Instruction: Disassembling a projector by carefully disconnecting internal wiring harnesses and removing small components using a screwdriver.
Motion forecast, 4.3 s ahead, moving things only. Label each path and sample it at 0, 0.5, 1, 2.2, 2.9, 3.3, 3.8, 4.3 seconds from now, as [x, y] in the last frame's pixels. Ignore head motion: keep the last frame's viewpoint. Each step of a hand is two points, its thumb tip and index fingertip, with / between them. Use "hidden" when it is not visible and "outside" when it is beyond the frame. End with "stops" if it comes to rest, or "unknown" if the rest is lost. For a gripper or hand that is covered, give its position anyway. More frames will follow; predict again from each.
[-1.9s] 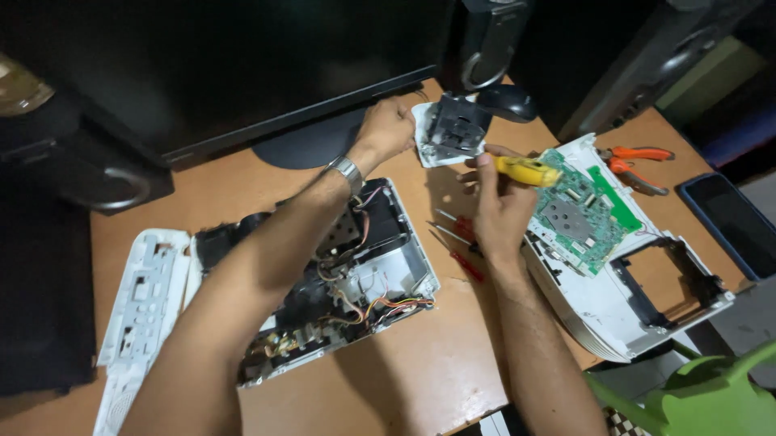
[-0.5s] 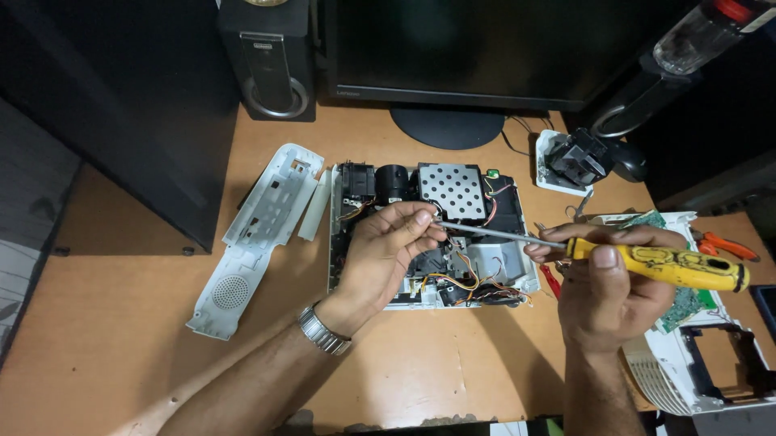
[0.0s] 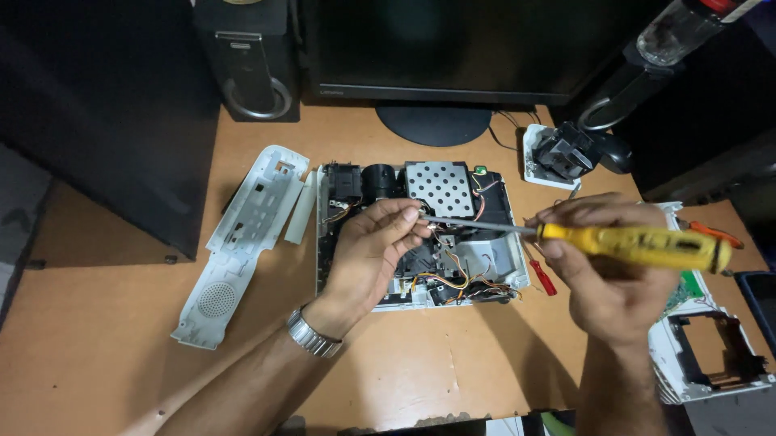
yellow-handled screwdriver: [594, 240] [602, 212] [618, 218] [531, 195] [511, 196] [505, 196] [490, 191] [472, 192]
small metal screw: [421, 217] [417, 201] [431, 197] hidden hidden hidden hidden hidden
left hand: [413, 214]/[417, 206] [407, 201]/[409, 191] [383, 185]/[407, 170] [413, 245]/[408, 245] [411, 244]/[410, 244] [411, 245]/[408, 245] [426, 237]/[416, 240] [422, 237]/[420, 238]
right hand: [549, 243]/[583, 222] [572, 188]/[714, 202] [594, 194]/[729, 207] [503, 210]/[573, 154] [480, 210]/[536, 163] [477, 214]/[527, 164] [466, 212]/[506, 158] [466, 208]/[474, 166]

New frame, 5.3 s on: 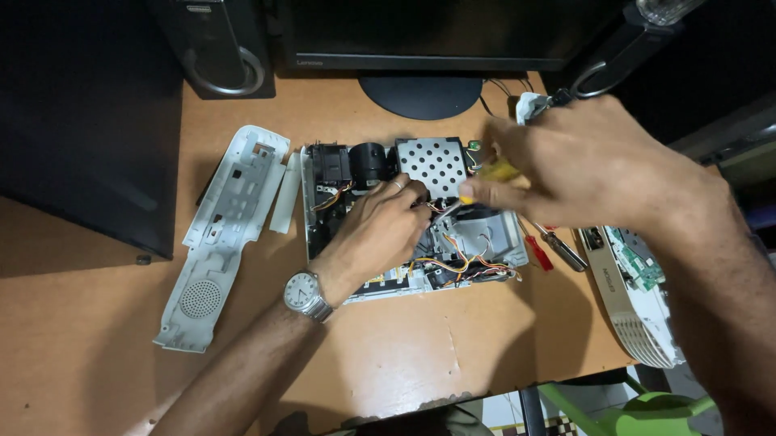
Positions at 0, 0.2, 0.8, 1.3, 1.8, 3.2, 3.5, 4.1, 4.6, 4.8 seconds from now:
yellow-handled screwdriver: [483, 182] [483, 179] [484, 178] [482, 185] [485, 177] [619, 206] [545, 237] [533, 266] [526, 276] [526, 276]
left hand: [416, 224]/[418, 222] [416, 219]/[423, 217] [406, 204]/[417, 204] [406, 202]/[403, 212] [389, 187]/[397, 190] [414, 191]/[419, 195] [395, 188]/[404, 189] [303, 214]/[305, 198] [329, 228]/[306, 195] [325, 225]/[309, 189]
right hand: [472, 195]/[501, 144] [470, 182]/[507, 148] [484, 194]/[489, 164] [463, 202]/[507, 166] [464, 208]/[488, 160] [626, 243]/[616, 226] [542, 269]/[539, 250] [522, 277]/[532, 244] [545, 273]/[542, 241] [537, 269]/[535, 241]

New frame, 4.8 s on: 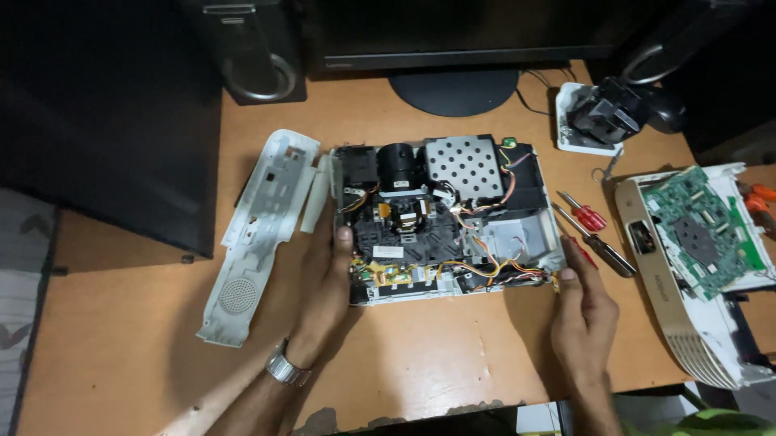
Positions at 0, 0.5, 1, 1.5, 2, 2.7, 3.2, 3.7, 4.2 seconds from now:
multicolored wiring harness: [496, 270] [496, 270] [496, 270] [496, 270] [474, 268] [491, 274] stops
left hand: [345, 227]/[332, 190] [340, 228]/[330, 194] [338, 227]/[326, 195] [408, 268]/[415, 253] [433, 281]/[452, 252] [457, 270]/[472, 263] [471, 275]/[480, 273] [473, 275]/[482, 272] [477, 284]/[481, 274]
right hand: [570, 272]/[569, 241] [575, 285]/[571, 245] [574, 278]/[583, 249] [493, 291]/[478, 261] [487, 287]/[489, 265] [511, 285]/[481, 261] [504, 273]/[513, 264] [501, 266]/[510, 264] [503, 269]/[515, 269]

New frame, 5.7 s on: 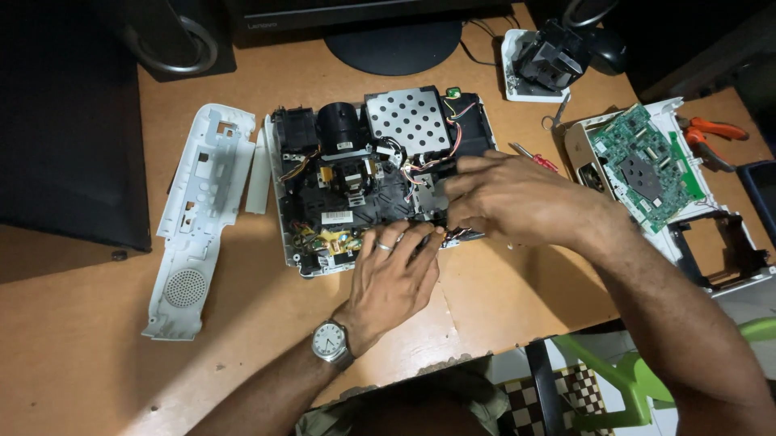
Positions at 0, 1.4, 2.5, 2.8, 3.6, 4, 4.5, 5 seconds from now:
multicolored wiring harness: [450, 233] [446, 233] [445, 230] [444, 231] [454, 214] [449, 212] [453, 226] [462, 218]
right hand: [471, 237]/[482, 237] [450, 234]/[451, 229] [447, 228]/[445, 223] [447, 230]/[443, 221] [453, 234]/[448, 217] [449, 229]/[442, 213] [452, 225]/[452, 219] [470, 202]/[465, 188]

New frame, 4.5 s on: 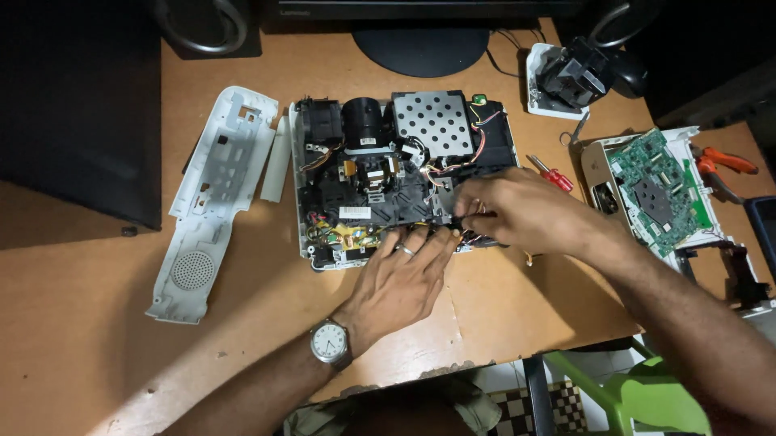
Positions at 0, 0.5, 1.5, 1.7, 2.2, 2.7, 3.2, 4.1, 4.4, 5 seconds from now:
multicolored wiring harness: [469, 233] [481, 225] [482, 232] [481, 232] [480, 237] [474, 233] [490, 226] [478, 233] [475, 231] [484, 236]
left hand: [440, 268]/[454, 241] [443, 263]/[458, 236] [451, 268]/[469, 222] [449, 257]/[470, 221] [470, 230]/[463, 233] [466, 228]/[475, 220] [472, 224]/[478, 223] [465, 236]/[475, 230] [472, 238]/[471, 237] [478, 253]/[476, 242]
right hand: [469, 231]/[469, 225] [490, 210]/[486, 195] [490, 254]/[494, 237] [486, 255]/[489, 233] [478, 234]/[485, 227] [496, 228]/[489, 223] [500, 254]/[498, 256] [492, 238]/[474, 234] [497, 233]/[480, 232] [493, 225]/[495, 232]

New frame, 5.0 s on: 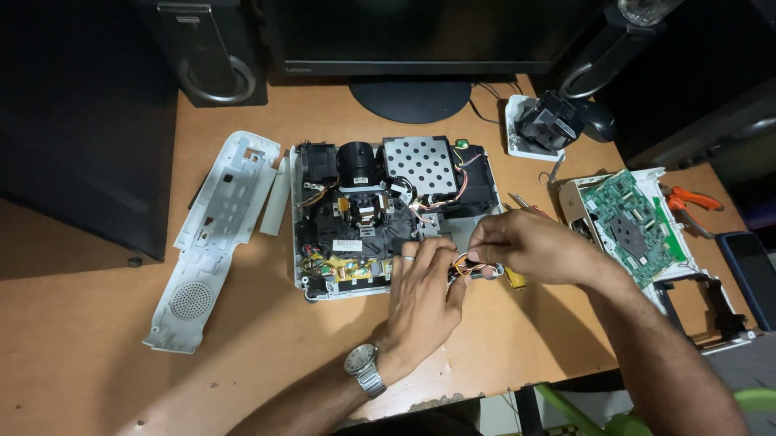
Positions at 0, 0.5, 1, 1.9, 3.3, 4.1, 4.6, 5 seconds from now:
left hand: [462, 281]/[460, 271] [462, 266]/[461, 273] [464, 260]/[455, 265] [453, 255]/[459, 259] [456, 258]/[458, 249] [435, 278]/[444, 266] [447, 299]/[442, 265] [448, 299]/[445, 265]
right hand: [474, 254]/[477, 261] [489, 264]/[484, 277] [475, 276]/[475, 278] [480, 274]/[475, 254] [474, 249]/[459, 243] [475, 249]/[466, 263] [462, 269]/[452, 252] [463, 256]/[467, 271]

